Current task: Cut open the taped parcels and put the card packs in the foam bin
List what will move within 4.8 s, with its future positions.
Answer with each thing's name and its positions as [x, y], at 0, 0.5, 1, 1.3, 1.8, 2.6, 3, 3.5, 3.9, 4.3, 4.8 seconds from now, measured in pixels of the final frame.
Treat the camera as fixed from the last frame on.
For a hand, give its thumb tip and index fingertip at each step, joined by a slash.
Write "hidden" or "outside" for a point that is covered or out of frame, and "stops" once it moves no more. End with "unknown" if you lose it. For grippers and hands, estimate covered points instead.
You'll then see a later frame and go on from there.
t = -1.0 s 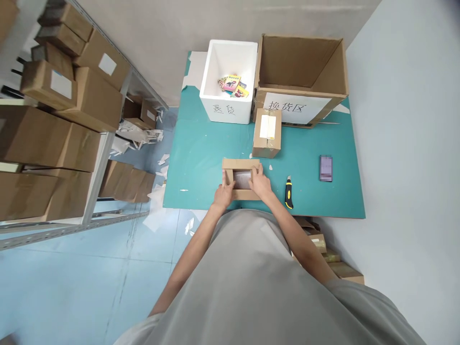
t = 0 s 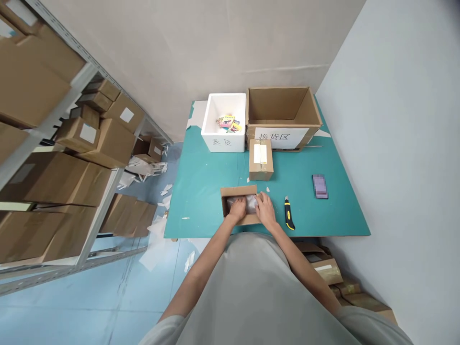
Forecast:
small cardboard parcel: [241, 205] [241, 204] [237, 207] [245, 202] [245, 202] [234, 204] [227, 208] [227, 206] [222, 192] stops
white wrapping sheet: [245, 204] [244, 202] [236, 199] [227, 203] [201, 199] [156, 188] [167, 200] stops
pink and yellow card pack: hidden hidden hidden hidden hidden [237, 204] [230, 212] [231, 208] [244, 194] stops
left hand: [243, 210]/[246, 199] [240, 205]/[244, 205] [229, 199]/[230, 200] [215, 197]/[213, 195] [204, 199]/[201, 194] [162, 194]/[159, 188] unknown
right hand: [258, 205]/[253, 197] [258, 205]/[254, 194] [252, 203]/[249, 202] [238, 210]/[239, 189] [221, 196]/[218, 190] [244, 217]/[238, 215] [238, 215]/[234, 211] [236, 207]/[235, 206] [248, 196]/[246, 193] [254, 194]/[257, 185] [255, 196]/[250, 191]

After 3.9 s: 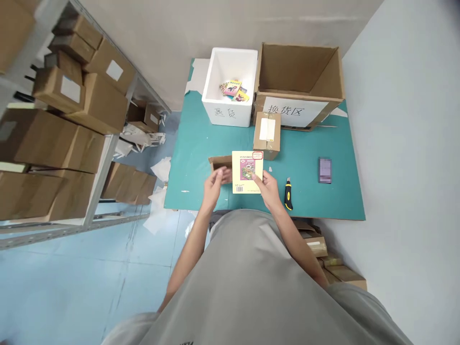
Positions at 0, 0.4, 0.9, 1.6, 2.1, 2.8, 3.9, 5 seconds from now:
pink and yellow card pack: [247, 172] [250, 171] [249, 173] [248, 170] [248, 176] [242, 173] [236, 176] [258, 181]
left hand: [223, 171]/[226, 169] [240, 181]/[239, 178] [245, 187]/[241, 175] [249, 192]/[249, 187] [237, 184]/[236, 182] [232, 180]/[231, 176] [230, 185]/[228, 181] [258, 199]/[261, 193]
right hand: [252, 175]/[249, 170] [259, 173]/[262, 163] [261, 174]/[254, 169] [242, 184]/[246, 169] [257, 175]/[255, 167] [256, 177]/[253, 171] [249, 180]/[249, 170] [255, 175]/[247, 175]

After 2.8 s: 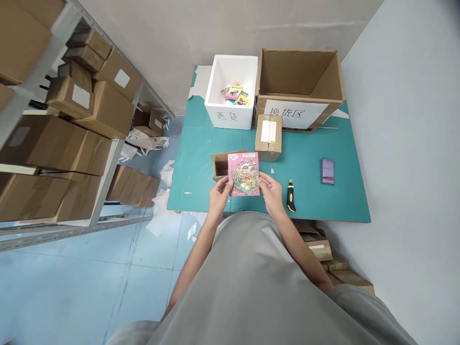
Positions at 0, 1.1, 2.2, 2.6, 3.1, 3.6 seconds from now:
pink and yellow card pack: [244, 174] [238, 176] [260, 181] [250, 175] [246, 188] [234, 140]
left hand: [233, 181]/[233, 177] [231, 186]/[230, 182] [259, 199]/[262, 194] [243, 186]/[240, 176] [232, 183]/[229, 183] [221, 136]/[214, 125]
right hand: [257, 178]/[255, 173] [250, 180]/[250, 171] [256, 176]/[249, 176] [256, 178]/[254, 175] [254, 182]/[254, 181] [249, 136]/[247, 129]

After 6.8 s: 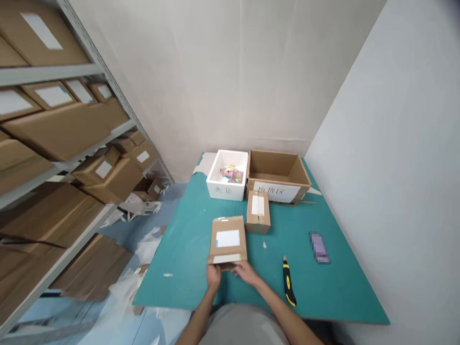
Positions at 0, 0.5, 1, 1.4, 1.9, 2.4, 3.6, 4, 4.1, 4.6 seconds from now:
small cardboard parcel: [228, 241] [228, 240] [212, 270] [217, 276] [230, 326] outside hidden hidden hidden hidden
right hand: [233, 267]/[229, 269] [240, 263]/[239, 264] unknown

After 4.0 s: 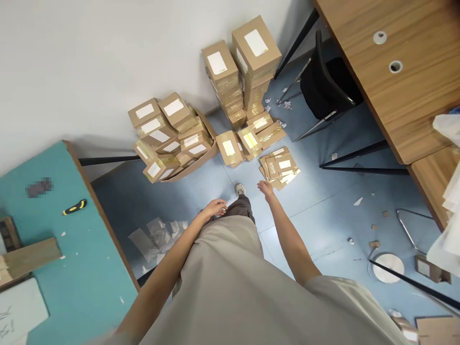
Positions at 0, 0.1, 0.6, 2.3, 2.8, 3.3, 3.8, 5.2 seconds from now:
taped cardboard parcel with white labels: [29, 261] [29, 261] [29, 261] [29, 261] [89, 265] [92, 271] [101, 262] [99, 263]
left hand: [230, 204]/[227, 204] [224, 202]/[222, 202] [97, 226]/[108, 219] [48, 314]/[61, 316] [62, 305]/[63, 305] [62, 312]/[70, 310] [77, 303]/[88, 296] [62, 315]/[77, 301]
right hand: [258, 181]/[260, 182] [244, 182]/[245, 182] [115, 215]/[127, 209] [32, 281]/[38, 266] [40, 276]/[42, 270] [51, 279]/[51, 276] [55, 268]/[70, 260] [37, 281]/[54, 272]

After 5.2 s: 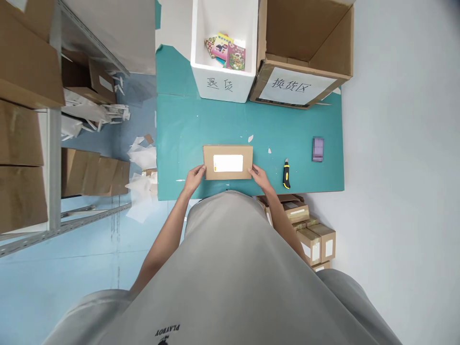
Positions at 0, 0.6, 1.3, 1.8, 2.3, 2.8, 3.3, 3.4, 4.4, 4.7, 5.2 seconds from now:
taped cardboard parcel with white labels: [228, 162] [228, 160] [226, 174] [247, 176] [234, 173] [208, 171] [203, 170] [208, 171] [228, 165] [228, 168] [231, 164]
left hand: [205, 168]/[208, 168] [206, 171]/[204, 169] [203, 174]/[203, 172] [264, 201]/[268, 187] [219, 180]/[216, 173] unknown
right hand: [248, 169]/[245, 165] [250, 172]/[249, 171] [248, 175]/[251, 178] unknown

